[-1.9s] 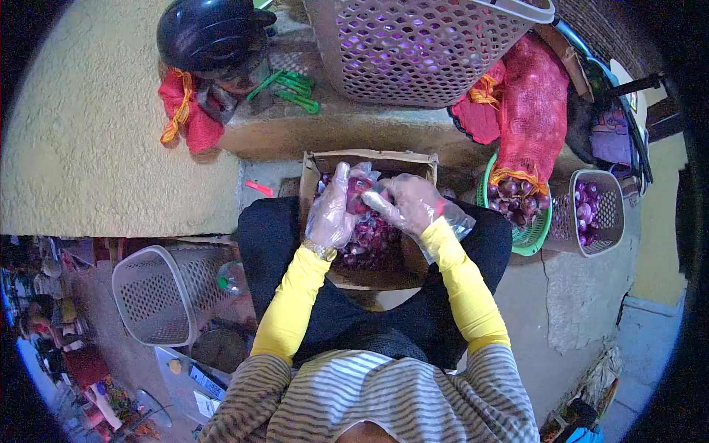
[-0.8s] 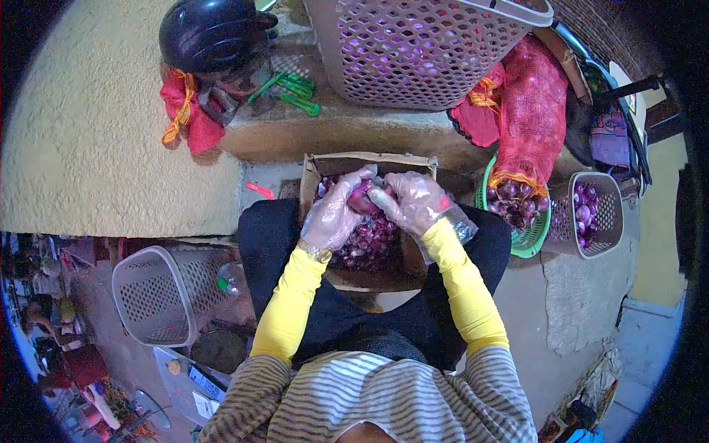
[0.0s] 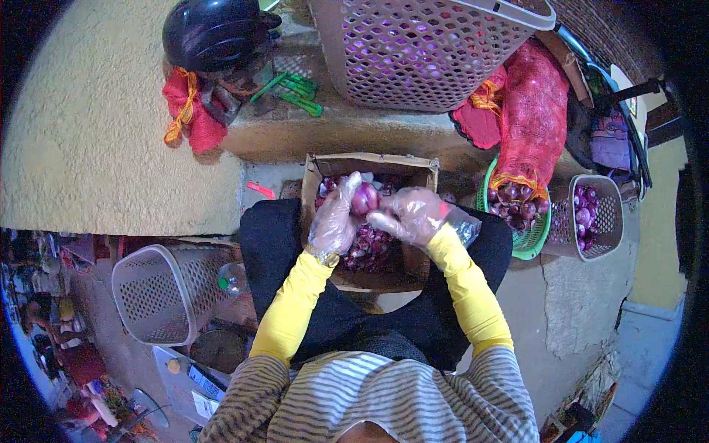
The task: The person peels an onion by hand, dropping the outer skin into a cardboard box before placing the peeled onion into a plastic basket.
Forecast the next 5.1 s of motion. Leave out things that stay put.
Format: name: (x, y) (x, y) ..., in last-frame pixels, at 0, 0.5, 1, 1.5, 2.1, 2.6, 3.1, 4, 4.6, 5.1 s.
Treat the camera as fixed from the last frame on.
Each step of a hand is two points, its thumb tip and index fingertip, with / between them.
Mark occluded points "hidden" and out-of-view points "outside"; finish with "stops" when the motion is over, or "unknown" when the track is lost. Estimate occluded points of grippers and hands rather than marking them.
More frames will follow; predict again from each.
red onion: (364, 199) (359, 196) (360, 196) (355, 191) (363, 199) (360, 197) (363, 202) (357, 201) (344, 187) (345, 192)
small knife with red handle: (388, 207) (392, 196) (388, 196) (379, 225) (386, 200) (391, 198) (389, 198) (385, 217) (386, 220) (389, 201)
left hand: (347, 177)/(367, 178) (340, 170)/(370, 173) (348, 171)/(368, 174) (340, 171)/(354, 168) (349, 172)/(372, 175) (342, 167)/(367, 172) (351, 171)/(376, 180) (345, 175)/(365, 177) (325, 167)/(345, 167) (325, 172)/(343, 166)
right hand: (369, 222)/(387, 216) (368, 217)/(395, 197) (366, 206)/(383, 197) (359, 237)/(377, 229) (365, 216)/(382, 196) (368, 213)/(384, 197) (366, 208)/(376, 194) (362, 227)/(376, 218) (366, 233)/(386, 223) (365, 219)/(393, 207)

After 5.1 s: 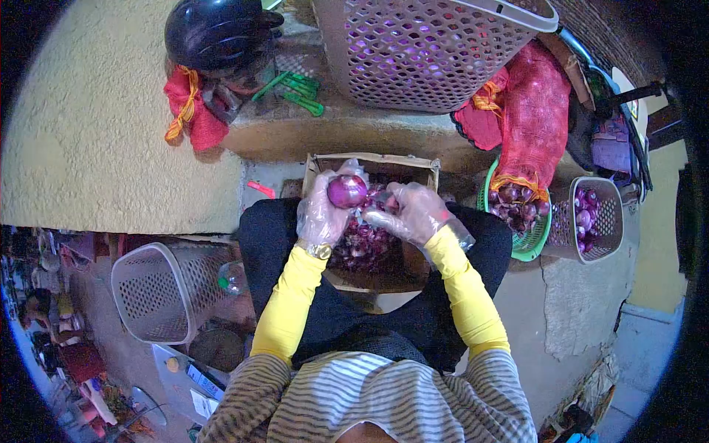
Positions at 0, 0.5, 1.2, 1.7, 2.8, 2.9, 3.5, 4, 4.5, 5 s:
red onion: (347, 192) (359, 198) (361, 200) (360, 199) (361, 201) (361, 201) (362, 206) (359, 194) (362, 195) (348, 191)
small knife with red handle: (390, 200) (387, 198) (385, 201) (384, 206) (386, 206) (386, 207) (388, 214) (395, 200) (395, 200) (390, 219)
left hand: (326, 171)/(344, 166) (343, 176)/(366, 173) (345, 172)/(370, 177) (346, 172)/(370, 177) (344, 173)/(369, 177) (344, 174)/(369, 178) (348, 181)/(370, 185) (345, 176)/(360, 175) (351, 178)/(360, 175) (329, 172)/(341, 173)
right hand: (366, 219)/(394, 207) (360, 224)/(384, 195) (361, 220)/(384, 202) (362, 220)/(388, 209) (365, 214)/(384, 202) (365, 216)/(384, 205) (366, 230)/(390, 212) (370, 208)/(378, 188) (386, 198)/(380, 189) (372, 219)/(375, 218)

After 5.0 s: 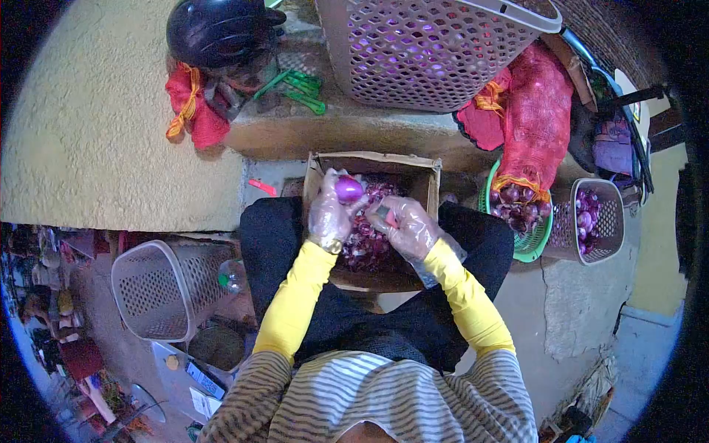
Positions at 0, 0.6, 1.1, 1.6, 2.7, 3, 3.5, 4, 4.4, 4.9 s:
red onion: (349, 189) (348, 187) (347, 189) (352, 193) (367, 199) (366, 199) (367, 198) (365, 197) (364, 194) (359, 190)
small knife with red handle: (391, 218) (397, 212) (406, 221) (407, 197) (391, 201) (389, 201) (387, 202) stops
left hand: (330, 171)/(342, 172) (323, 165)/(346, 170) (326, 168)/(349, 165) (334, 168)/(359, 167) (370, 201)/(372, 167) (362, 201)/(365, 170) (371, 204)/(365, 163) (347, 171)/(374, 174) (347, 171)/(369, 175) (335, 170)/(356, 168)
right hand: (373, 219)/(376, 217) (380, 220)/(397, 208) (395, 192)/(390, 182) (392, 190)/(395, 183) (365, 228)/(385, 193) (365, 227)/(379, 184) (365, 224)/(374, 189) (363, 221)/(375, 183) (361, 221)/(383, 193) (357, 217)/(379, 193)

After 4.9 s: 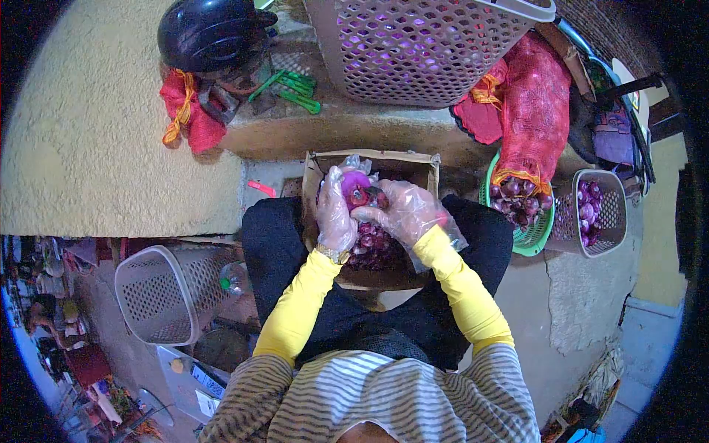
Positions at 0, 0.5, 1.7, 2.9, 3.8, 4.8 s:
small knife with red handle: (380, 198) (383, 198) (383, 199) (394, 194) stops
left hand: (331, 170)/(353, 167) (332, 171)/(352, 161) (334, 174)/(355, 160) (339, 174)/(360, 154) (338, 174)/(351, 155) (349, 174)/(355, 156)
right hand: (355, 217)/(376, 191) (359, 214)/(383, 196) (359, 214)/(381, 194) (370, 203)/(401, 196) (367, 203)/(396, 198) (369, 204)/(400, 191)

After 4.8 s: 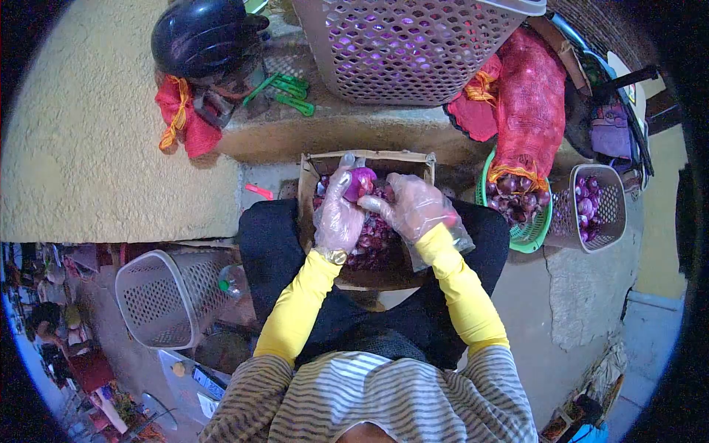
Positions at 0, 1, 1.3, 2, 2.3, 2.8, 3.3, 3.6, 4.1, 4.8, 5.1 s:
small knife with red handle: (388, 193) (385, 192) (386, 193) (387, 193) (386, 192) (385, 194) (385, 197) (385, 197) (383, 207) (382, 196) (384, 196)
right hand: (361, 204)/(393, 191) (359, 202)/(388, 194) (361, 201)/(391, 197) (365, 197)/(390, 192) (364, 198)/(390, 194) (362, 198)/(386, 194) (360, 200)/(384, 199) (360, 200)/(377, 201) (358, 211)/(371, 203) stops

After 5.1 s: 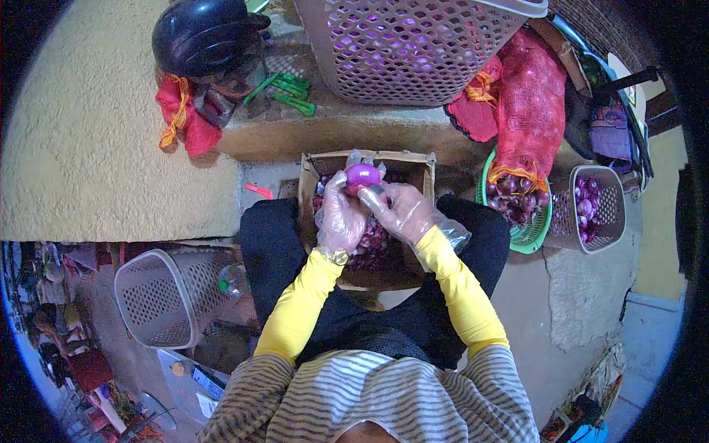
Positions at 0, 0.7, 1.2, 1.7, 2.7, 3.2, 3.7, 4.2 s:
small knife with red handle: (385, 196) (386, 210) (388, 199) (386, 192) (386, 194) (384, 215) (384, 210) (390, 195)
left hand: (341, 173)/(356, 154) (340, 171)/(350, 156) (347, 175)/(358, 156) (346, 171)/(361, 157) (346, 170)/(362, 157) (331, 162)/(350, 154) (331, 164)/(354, 161) (341, 168)/(358, 160)
right hand: (362, 197)/(373, 198) (368, 219)/(386, 211) (363, 214)/(387, 202) (363, 199)/(386, 197) (363, 196)/(383, 201) (363, 227)/(389, 216) (364, 228)/(394, 213) (366, 209)/(396, 198)

